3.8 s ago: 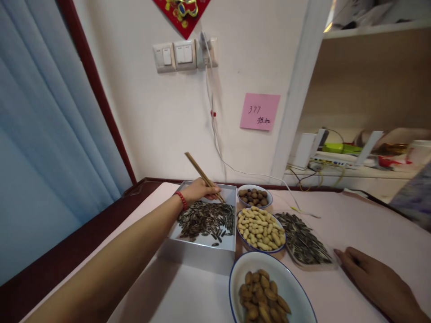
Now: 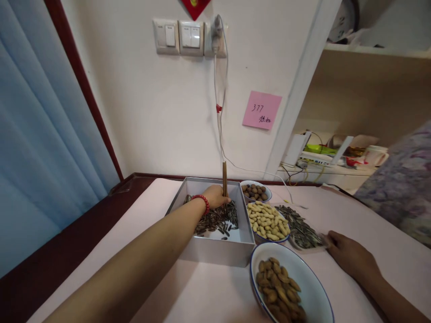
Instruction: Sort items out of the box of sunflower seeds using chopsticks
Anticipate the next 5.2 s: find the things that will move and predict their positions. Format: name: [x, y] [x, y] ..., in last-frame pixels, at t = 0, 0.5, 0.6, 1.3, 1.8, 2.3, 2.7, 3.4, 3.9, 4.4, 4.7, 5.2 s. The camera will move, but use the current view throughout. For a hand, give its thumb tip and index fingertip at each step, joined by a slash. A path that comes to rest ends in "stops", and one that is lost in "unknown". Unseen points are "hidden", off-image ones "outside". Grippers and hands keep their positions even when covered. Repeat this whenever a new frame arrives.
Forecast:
left hand: [231, 201]/[229, 198] [231, 200]/[229, 198] [232, 199]/[230, 198] [237, 207]/[233, 204] [238, 209]/[235, 205] [237, 210]/[235, 207] [238, 211]/[237, 206] [237, 211]/[236, 208] [237, 211]/[234, 209] [238, 209]/[232, 208] [239, 212]/[235, 210] [238, 207]/[233, 207]

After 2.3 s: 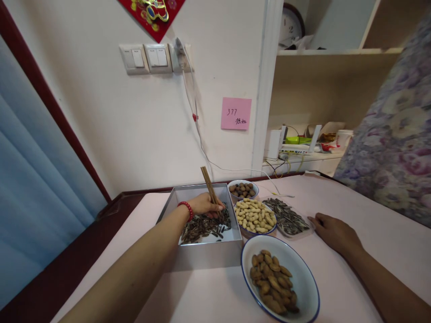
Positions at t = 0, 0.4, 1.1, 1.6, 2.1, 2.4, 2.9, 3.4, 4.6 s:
pair of wooden chopsticks: [211, 190] [211, 191] [211, 192] [210, 193] [211, 191] [211, 192] [210, 189] [189, 179] [185, 173]
left hand: [225, 212]/[225, 209] [226, 212]/[226, 208] [225, 213]/[225, 210] [225, 213]/[224, 211] [226, 210]/[222, 210] [226, 213]/[225, 212] [226, 209]/[222, 210] [209, 183]/[209, 187] [207, 184]/[201, 185]

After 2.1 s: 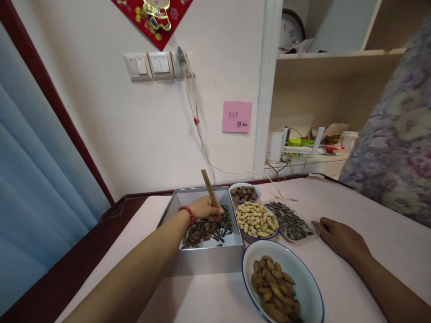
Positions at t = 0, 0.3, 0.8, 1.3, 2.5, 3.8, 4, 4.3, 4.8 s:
pair of wooden chopsticks: [212, 195] [212, 196] [211, 192] [190, 182] [186, 177] hidden hidden [196, 188] [196, 191]
left hand: [227, 214]/[223, 214] [227, 217]/[226, 216] [227, 213]/[223, 213] [209, 186]/[209, 190] [207, 187]/[202, 188] unknown

